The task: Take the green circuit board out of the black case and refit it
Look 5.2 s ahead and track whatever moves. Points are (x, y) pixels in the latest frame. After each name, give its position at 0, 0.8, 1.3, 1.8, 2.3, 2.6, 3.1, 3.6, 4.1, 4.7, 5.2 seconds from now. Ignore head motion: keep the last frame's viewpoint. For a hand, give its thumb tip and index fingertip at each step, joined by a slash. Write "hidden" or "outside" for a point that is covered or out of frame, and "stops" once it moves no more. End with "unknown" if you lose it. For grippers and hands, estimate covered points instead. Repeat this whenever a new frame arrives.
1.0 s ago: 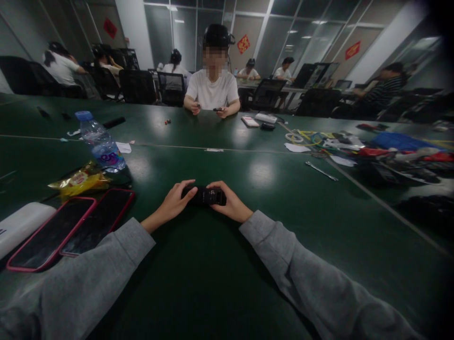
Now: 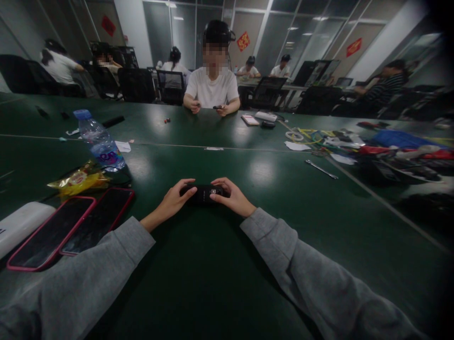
black plastic case cover: (209, 193) (207, 189) (208, 187) (211, 184) (228, 176) (228, 176) (229, 170) (209, 188) (207, 194) (207, 195) (209, 190)
left hand: (195, 188)/(195, 180) (199, 198)/(196, 181) (197, 198)/(193, 181) (196, 197)/(192, 179) (196, 197)/(193, 180) (196, 197)/(193, 180) (195, 194)/(193, 180) (197, 198)/(191, 177) (202, 205)/(199, 180) (202, 205)/(199, 181) (199, 197)/(195, 177)
right hand: (212, 197)/(213, 184) (214, 189)/(214, 183) (216, 188)/(213, 180) (213, 193)/(217, 179) (227, 183)/(236, 173) (228, 184)/(236, 173) (228, 181)/(238, 169) (211, 198)/(214, 180) (212, 202)/(210, 186) (213, 198)/(213, 181) (216, 191)/(218, 178)

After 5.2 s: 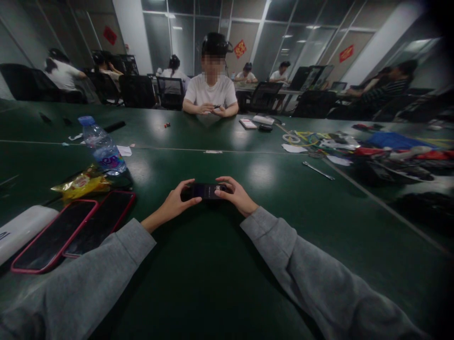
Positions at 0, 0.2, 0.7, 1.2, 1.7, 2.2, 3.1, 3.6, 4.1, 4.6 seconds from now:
black plastic case cover: (209, 192) (209, 190) (210, 188) (210, 188) (210, 189) (207, 191) (206, 190) (213, 185) (226, 176) (225, 179)
left hand: (200, 199)/(195, 180) (197, 193)/(194, 180) (194, 188)/(191, 180) (196, 193)/(194, 182) (197, 201)/(192, 185) (199, 203)/(194, 187) (198, 198)/(196, 183) stops
right hand: (216, 193)/(217, 180) (217, 192)/(218, 180) (213, 200)/(214, 183) (211, 201)/(214, 185) (211, 200)/(212, 184) (210, 201)/(210, 183) (210, 202)/(210, 184) (215, 196)/(217, 180) (225, 183)/(233, 173) (224, 186)/(231, 176)

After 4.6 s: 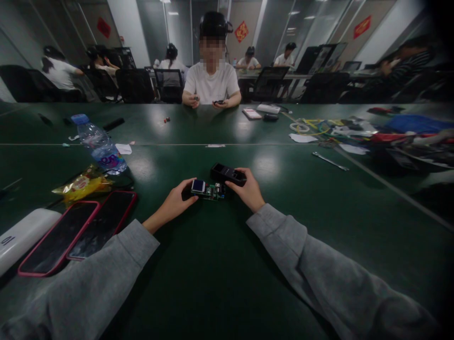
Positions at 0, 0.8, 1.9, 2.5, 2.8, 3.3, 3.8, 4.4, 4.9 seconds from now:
black plastic case cover: (228, 175) (227, 176) (211, 186) (213, 187) (211, 188) (208, 196) (209, 195) (209, 193) (212, 190)
left hand: (197, 198)/(198, 180) (197, 196)/(198, 180) (199, 199)/(198, 181) (200, 200)/(197, 177) (200, 201)/(194, 176) (203, 203)/(198, 178) (204, 205)/(201, 182) (201, 198)/(198, 178) (194, 187)/(195, 184)
right hand: (228, 183)/(235, 171) (228, 183)/(234, 172) (215, 196)/(219, 178) (215, 198)/(219, 181) (214, 200)/(217, 184) (213, 206)/(213, 189) (215, 199)/(215, 186) (216, 195)/(220, 184) (219, 191)/(222, 181)

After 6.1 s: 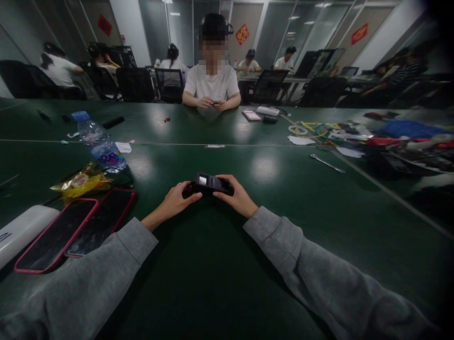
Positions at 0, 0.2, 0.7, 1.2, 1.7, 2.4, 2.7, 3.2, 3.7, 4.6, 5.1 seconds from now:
black plastic case cover: (215, 183) (214, 185) (216, 178) (241, 167) (235, 169) (234, 169) (233, 169) (231, 169) (216, 180) (213, 185) (211, 191)
right hand: (215, 195)/(216, 179) (215, 194)/(215, 179) (221, 187)/(223, 174) (240, 170)/(247, 166) (236, 173)/(243, 167) (233, 175)/(240, 167) (232, 175)/(239, 167) (232, 176)/(239, 166) (219, 189)/(222, 170) (215, 196)/(214, 175) (216, 199)/(215, 182)

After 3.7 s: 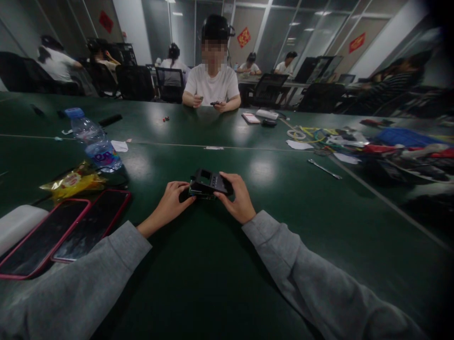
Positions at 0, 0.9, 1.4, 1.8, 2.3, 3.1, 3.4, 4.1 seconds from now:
black plastic case cover: (213, 183) (210, 188) (207, 194) (208, 193) stops
right hand: (216, 193)/(220, 174) (211, 199)/(212, 178) (213, 202)/(212, 185) (215, 195)/(214, 179) (217, 193)/(219, 179) (217, 191)/(215, 184) (216, 193)/(214, 184) (212, 203)/(212, 184)

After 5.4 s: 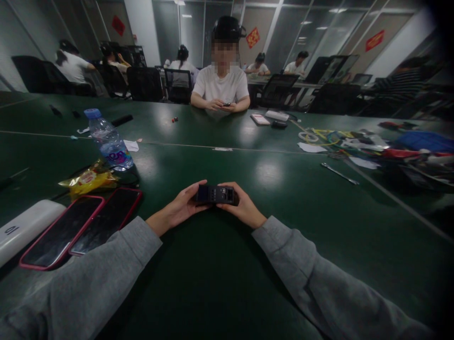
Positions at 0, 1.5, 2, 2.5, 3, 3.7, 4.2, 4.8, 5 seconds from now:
black plastic case cover: (216, 195) (217, 194) (219, 190) (220, 188) (219, 190) (217, 191) (218, 192) (239, 176) (233, 179)
green circuit board with screen and black base: hidden hidden hidden hidden hidden hidden (206, 197) (213, 191) (212, 192)
right hand: (218, 207)/(219, 187) (223, 199)/(221, 188) (227, 194)/(225, 184) (227, 193)/(226, 184) (222, 200)/(223, 185) (220, 203)/(220, 183) (220, 202)/(222, 185) (238, 186)/(248, 173) (234, 189)/(242, 176)

